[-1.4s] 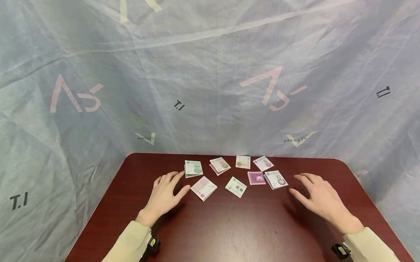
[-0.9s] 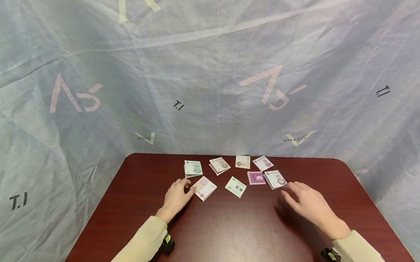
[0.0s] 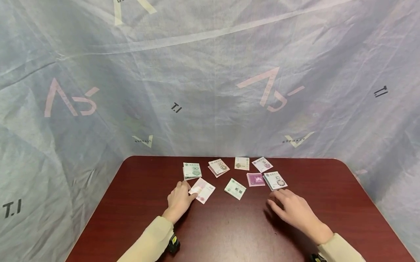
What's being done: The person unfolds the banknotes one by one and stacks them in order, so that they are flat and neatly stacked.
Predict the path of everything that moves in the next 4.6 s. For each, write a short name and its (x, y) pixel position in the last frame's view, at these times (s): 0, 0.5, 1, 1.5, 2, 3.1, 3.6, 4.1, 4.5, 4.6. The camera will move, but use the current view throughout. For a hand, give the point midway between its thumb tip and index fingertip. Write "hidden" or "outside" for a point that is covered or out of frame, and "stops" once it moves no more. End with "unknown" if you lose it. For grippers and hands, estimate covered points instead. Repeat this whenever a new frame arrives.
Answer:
pink 100 yuan banknote: (202, 191) (203, 191) (204, 191) (203, 195) (212, 200) (241, 216) (247, 199) (246, 200) (245, 203) (245, 203)
left hand: (194, 193) (193, 191) (192, 191) (191, 191) (203, 190) (241, 202) (235, 202) stops
right hand: (271, 201) (269, 200) (272, 199) (271, 199) (266, 199) (251, 211) (259, 200) (258, 204) (256, 209) (256, 209)

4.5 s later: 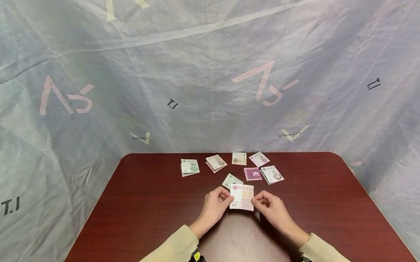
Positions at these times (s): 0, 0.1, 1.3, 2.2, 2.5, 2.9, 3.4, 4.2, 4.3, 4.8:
pink 100 yuan banknote: (242, 197) (242, 197) (239, 198) (239, 207) (239, 202) (242, 199) (242, 207) (240, 212) stops
left hand: (233, 198) (233, 198) (231, 201) (229, 206) (226, 203) (223, 201) (221, 208) (217, 215) stops
right hand: (253, 202) (253, 202) (253, 201) (254, 192) (259, 195) (264, 195) (261, 206) (259, 211) stops

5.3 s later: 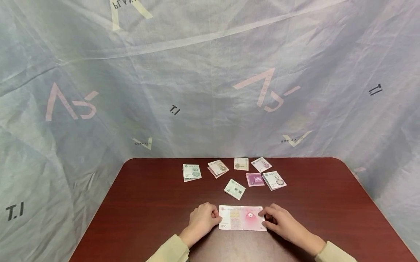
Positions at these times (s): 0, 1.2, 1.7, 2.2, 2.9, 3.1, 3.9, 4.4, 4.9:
green 50 yuan banknote: (192, 172) (192, 172) (192, 172) (192, 172) (192, 171) (192, 172) (194, 172) (201, 176) (213, 182)
left hand: (219, 221) (192, 193) (180, 172) (182, 171) (183, 171) (183, 172) (185, 174) (192, 178) (204, 184)

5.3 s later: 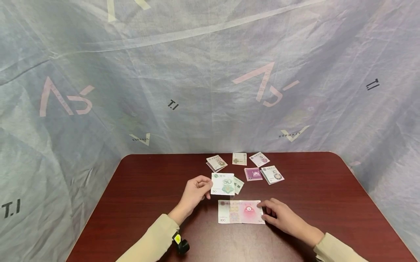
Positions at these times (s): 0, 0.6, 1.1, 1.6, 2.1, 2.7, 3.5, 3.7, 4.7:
green 50 yuan banknote: (223, 184) (234, 191) (237, 193) (238, 195) (241, 195) (241, 190) (241, 207) stops
left hand: (213, 185) (225, 191) (227, 192) (226, 192) (221, 191) (220, 191) (223, 207) stops
right hand: (261, 212) (255, 195) (252, 193) (253, 196) (261, 195) (262, 189) (260, 207) (259, 211) (258, 213)

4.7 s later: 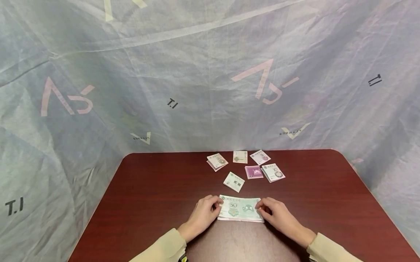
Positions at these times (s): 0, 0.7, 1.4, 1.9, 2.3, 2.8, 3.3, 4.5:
left hand: (221, 207) (221, 210) (222, 211) (222, 211) (220, 209) (211, 175) (208, 165) (209, 163)

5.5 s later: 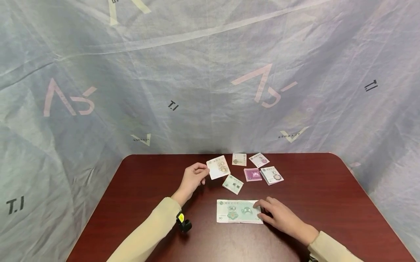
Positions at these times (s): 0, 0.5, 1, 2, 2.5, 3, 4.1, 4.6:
brown 20 yuan banknote: (219, 167) (222, 173) (226, 180) (240, 201) (242, 200) (243, 196) (244, 193) (242, 196)
left hand: (210, 170) (214, 174) (218, 180) (232, 196) (226, 194) (224, 192) (222, 188) (223, 198)
right hand: (257, 212) (257, 212) (258, 211) (254, 196) (261, 196) (264, 193) (265, 196) (262, 198)

